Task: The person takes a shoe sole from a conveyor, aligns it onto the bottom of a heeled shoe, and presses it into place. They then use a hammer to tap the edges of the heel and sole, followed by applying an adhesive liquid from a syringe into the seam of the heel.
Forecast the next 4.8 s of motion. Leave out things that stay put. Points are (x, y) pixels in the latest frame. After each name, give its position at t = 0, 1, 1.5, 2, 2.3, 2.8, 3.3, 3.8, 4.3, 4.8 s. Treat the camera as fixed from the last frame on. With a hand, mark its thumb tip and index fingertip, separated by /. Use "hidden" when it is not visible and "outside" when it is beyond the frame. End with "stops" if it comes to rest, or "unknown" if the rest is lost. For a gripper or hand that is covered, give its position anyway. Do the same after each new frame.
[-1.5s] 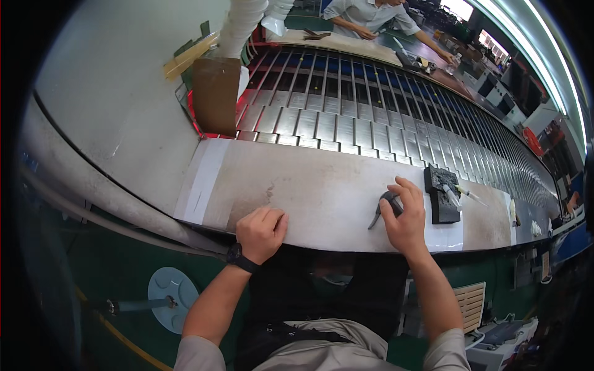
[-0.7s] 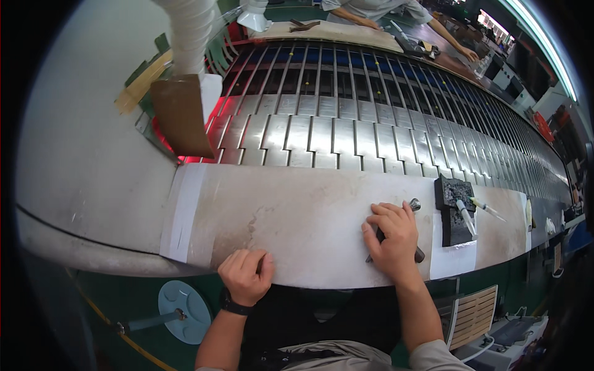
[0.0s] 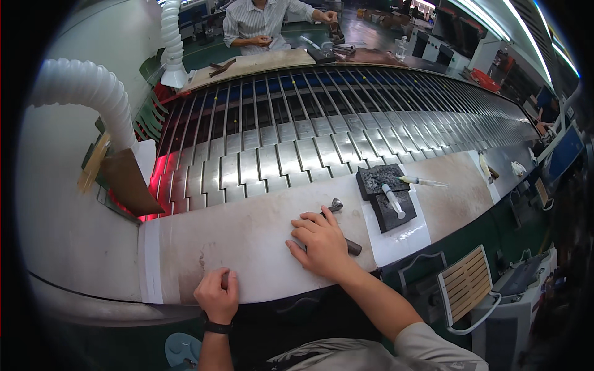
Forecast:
left hand: (231, 270)/(228, 269) (227, 273)/(224, 272) (226, 272)/(222, 272) (227, 272)/(222, 274) (224, 274)/(219, 273) (154, 202)/(141, 187) (203, 233)/(192, 212) (207, 215)/(200, 198) (209, 215)/(198, 198) (196, 216)/(190, 200)
right hand: (291, 241)/(297, 233) (288, 239)/(293, 234) (287, 241)/(293, 235) (289, 240)/(292, 234) (288, 243)/(291, 237) (286, 247)/(288, 239) (286, 246)/(293, 237) (288, 237)/(295, 232) (282, 239)/(289, 234) (276, 240)/(284, 235)

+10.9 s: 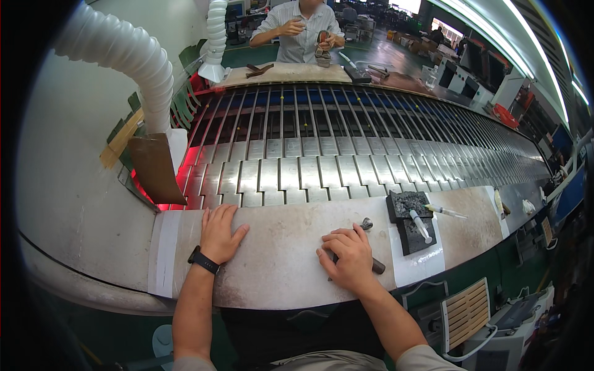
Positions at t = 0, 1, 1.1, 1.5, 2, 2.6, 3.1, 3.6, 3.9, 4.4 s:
left hand: (245, 225)/(234, 205) (237, 227)/(228, 206) (238, 226)/(229, 206) (236, 225)/(228, 205) (236, 225)/(226, 204) (237, 224)/(227, 204) (219, 192)/(204, 181) (180, 155)/(164, 160) (164, 146)/(151, 155) (141, 145)/(134, 156)
right hand: (322, 249)/(325, 247) (313, 250)/(319, 247) (313, 250)/(319, 247) (312, 250)/(318, 246) (313, 250)/(317, 248) (312, 249)/(316, 247) (322, 232)/(320, 223) (301, 250)/(299, 238) (304, 257)/(298, 239) (298, 257)/(299, 245)

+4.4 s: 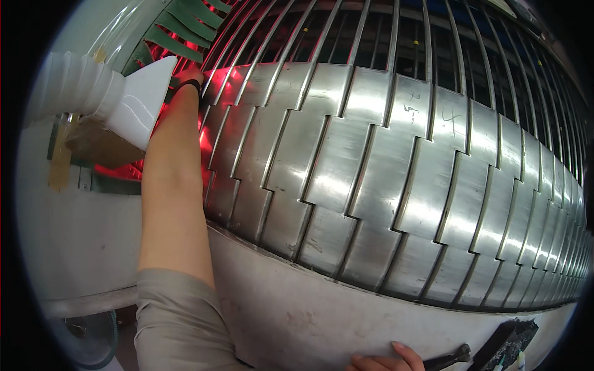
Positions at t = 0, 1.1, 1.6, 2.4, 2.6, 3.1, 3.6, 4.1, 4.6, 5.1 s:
tan shoe sole with heel: hidden (230, 106) (250, 127) (318, 357) (319, 361) (304, 356) outside (301, 348) (296, 350) (322, 325)
left hand: (193, 60)/(188, 73) (309, 78)/(286, 69) (239, 161)/(227, 131) outside/(292, 368) outside/(296, 367) outside (252, 369)/(257, 365) (243, 368)/(243, 367) (239, 361)/(244, 356) (271, 93)/(253, 69)
right hand: outside/(352, 368) (334, 357)/(342, 353) (334, 353)/(346, 345) outside/(311, 370) outside outside outside outside (278, 351)/(294, 355) (320, 369)/(326, 369)

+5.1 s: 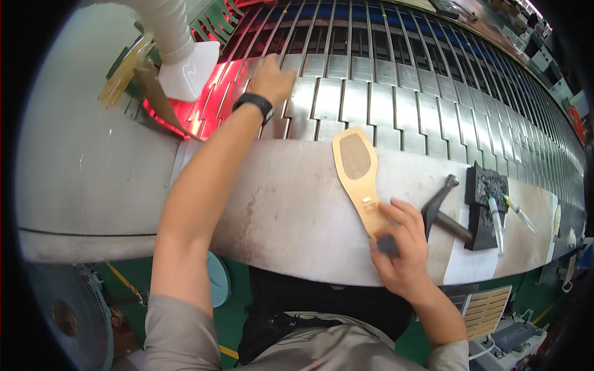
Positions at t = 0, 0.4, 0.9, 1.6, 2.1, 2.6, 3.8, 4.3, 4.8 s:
tan shoe sole with heel: (363, 188) (363, 208) (350, 216) (373, 190) (364, 200) (362, 198) (346, 314) (287, 332) (257, 339)
metallic strapped shoe on green last: hidden hidden (219, 37) (301, 55) (267, 204) (275, 266) (227, 257) (245, 303) (218, 313)
left hand: (293, 68)/(275, 55) (251, 37)/(224, 35) (225, 36)/(209, 41) (280, 81)/(242, 55) (232, 234)/(212, 202) (290, 303)/(289, 309) (194, 231)/(229, 186) (243, 327)/(284, 267) outside/(269, 278)
right hand: (372, 247)/(379, 231) (369, 251)/(376, 235) (364, 252)/(370, 241) (370, 230)/(381, 219) (364, 226)/(380, 205) (368, 227)/(382, 207) (359, 314)/(348, 303) (287, 343)/(280, 332) (273, 340)/(266, 330)

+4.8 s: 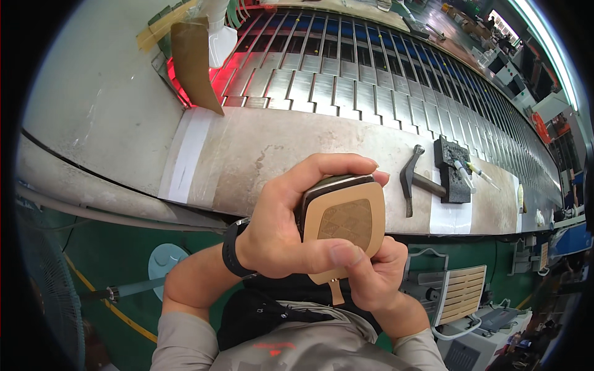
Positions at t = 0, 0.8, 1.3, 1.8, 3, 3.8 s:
tan shoe sole with heel: (343, 232) (349, 239) (360, 219) (386, 185) (285, 256) (303, 216)
metallic strapped shoe on green last: (325, 185) (332, 190) (322, 226) (346, 185) (302, 216) (314, 175)
left hand: (353, 257)/(361, 156) (356, 209)/(361, 152) (351, 168)/(377, 140) (359, 116)/(380, 95) (275, 201)/(271, 184) (281, 208)/(281, 181)
right hand: (346, 245)/(330, 246) (354, 244)/(337, 246) (373, 225)/(353, 220) (402, 160)/(374, 159) (286, 265)/(305, 268) (322, 219)/(330, 209)

